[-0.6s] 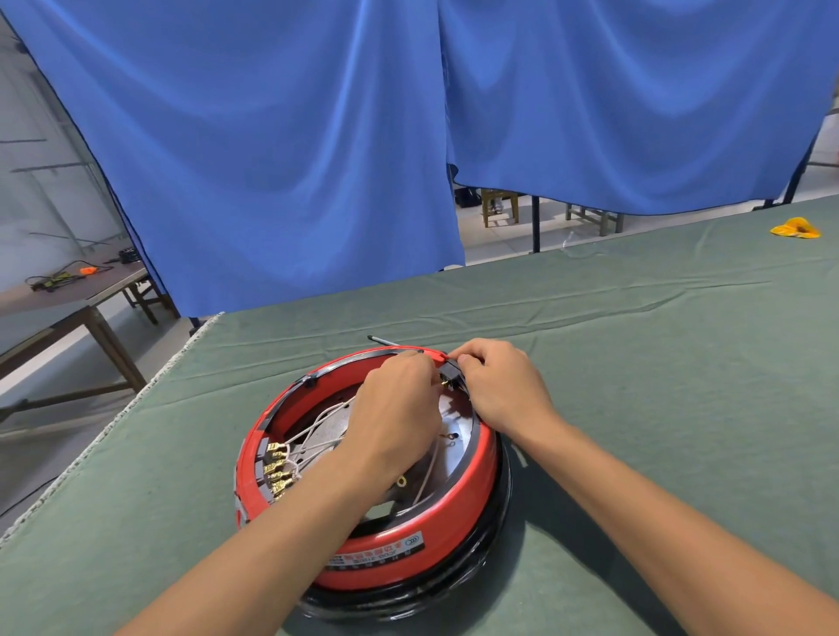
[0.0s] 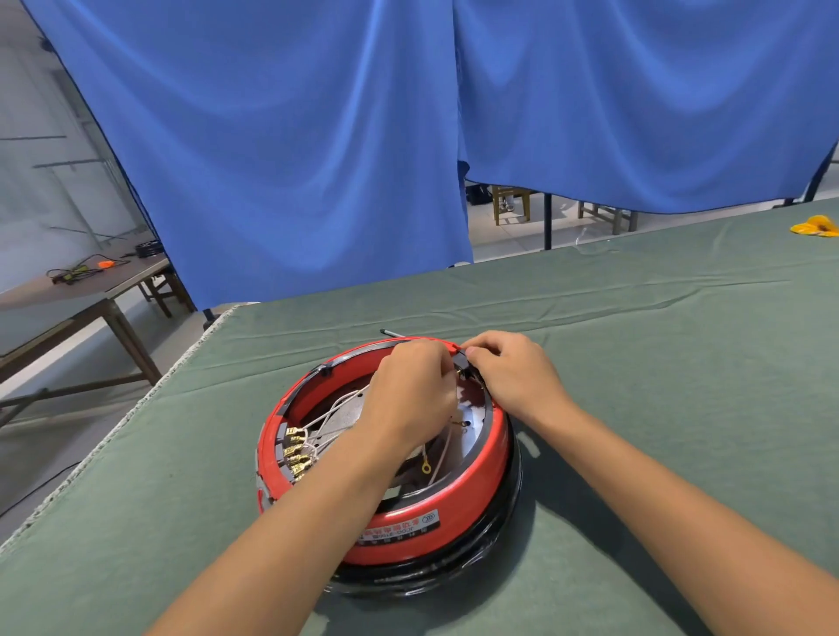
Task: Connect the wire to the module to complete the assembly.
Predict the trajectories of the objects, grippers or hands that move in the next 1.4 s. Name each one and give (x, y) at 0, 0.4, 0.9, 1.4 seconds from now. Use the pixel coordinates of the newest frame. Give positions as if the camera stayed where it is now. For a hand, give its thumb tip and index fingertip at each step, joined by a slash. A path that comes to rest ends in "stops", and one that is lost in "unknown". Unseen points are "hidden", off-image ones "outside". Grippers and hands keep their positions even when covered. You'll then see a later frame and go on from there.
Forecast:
round red and black cooker base with wiring: (388, 462) (388, 462) (378, 415) (376, 383)
left hand: (440, 370)/(444, 379) (421, 361)/(429, 369) (358, 413)/(360, 461) (337, 397)/(345, 380)
right hand: (468, 349)/(453, 353) (469, 387)/(460, 374) (458, 358)/(453, 351) (395, 404)/(403, 375)

